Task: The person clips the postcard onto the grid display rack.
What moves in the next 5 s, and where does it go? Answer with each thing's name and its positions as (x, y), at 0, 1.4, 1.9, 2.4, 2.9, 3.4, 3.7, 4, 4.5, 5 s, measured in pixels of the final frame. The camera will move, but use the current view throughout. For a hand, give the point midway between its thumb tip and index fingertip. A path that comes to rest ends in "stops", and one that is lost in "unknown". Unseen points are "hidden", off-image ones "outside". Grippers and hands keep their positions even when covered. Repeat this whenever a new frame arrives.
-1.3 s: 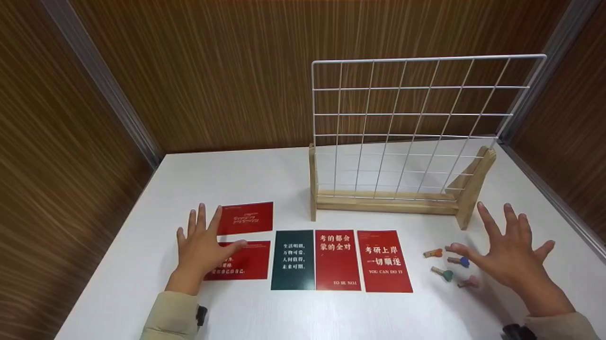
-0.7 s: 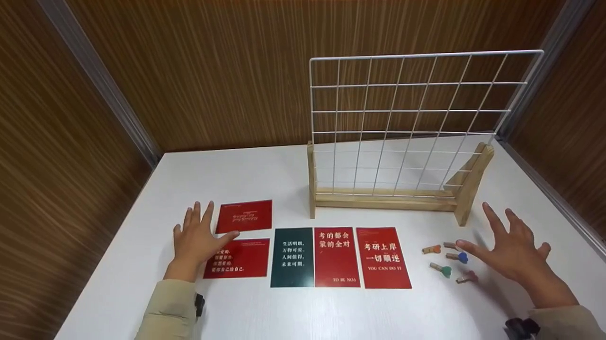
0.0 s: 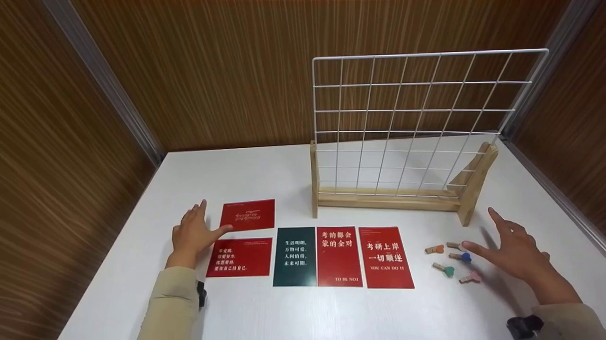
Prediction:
wooden clip with white heart: (455, 246) (455, 246) (455, 246) (456, 245) (457, 244) (456, 244) (461, 240) (464, 235) (470, 226) (477, 224)
left hand: (223, 212) (227, 221) (229, 223) (229, 224) (228, 225) (230, 225) (228, 224) (227, 222) (227, 218) (226, 215)
right hand: (483, 223) (471, 236) (466, 242) (466, 245) (467, 246) (468, 245) (472, 240) (475, 234) (481, 223) (485, 218)

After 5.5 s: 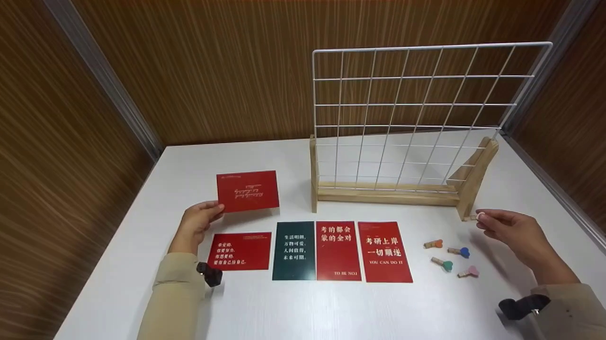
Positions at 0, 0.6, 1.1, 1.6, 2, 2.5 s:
red postcard with cursive English lettering: (248, 191) (250, 175) (256, 162) (268, 144) (285, 128) (311, 110)
wooden clip with white heart: (474, 217) (475, 213) (481, 204) (490, 179) (499, 158) (487, 117)
left hand: (229, 202) (231, 189) (235, 177) (246, 159) (260, 143) (284, 127)
right hand: (483, 214) (483, 210) (491, 202) (501, 177) (509, 155) (501, 112)

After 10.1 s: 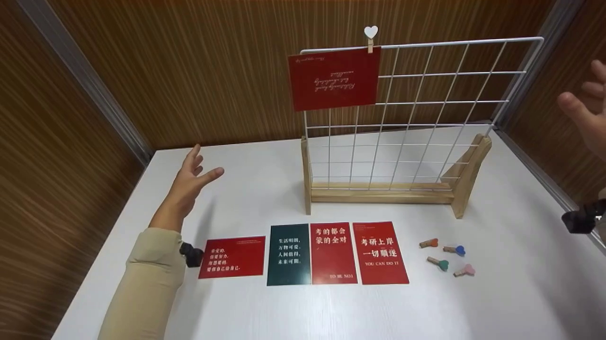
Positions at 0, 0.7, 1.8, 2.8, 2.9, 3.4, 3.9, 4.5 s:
left hand: (215, 155) (213, 186) (226, 229) (227, 241) (226, 242) (218, 248) stops

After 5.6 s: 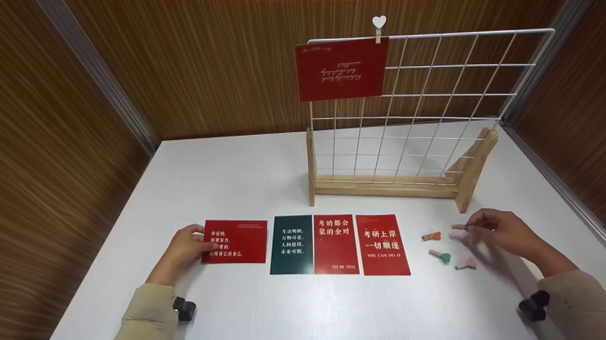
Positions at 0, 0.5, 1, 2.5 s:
red landscape postcard with four lines of Chinese text: (235, 242) (234, 229) (261, 203) hidden
wooden clip with blue heart: (462, 227) (472, 213) (489, 195) hidden
left hand: (219, 239) (220, 228) (245, 200) unknown
right hand: (472, 226) (482, 212) (499, 195) unknown

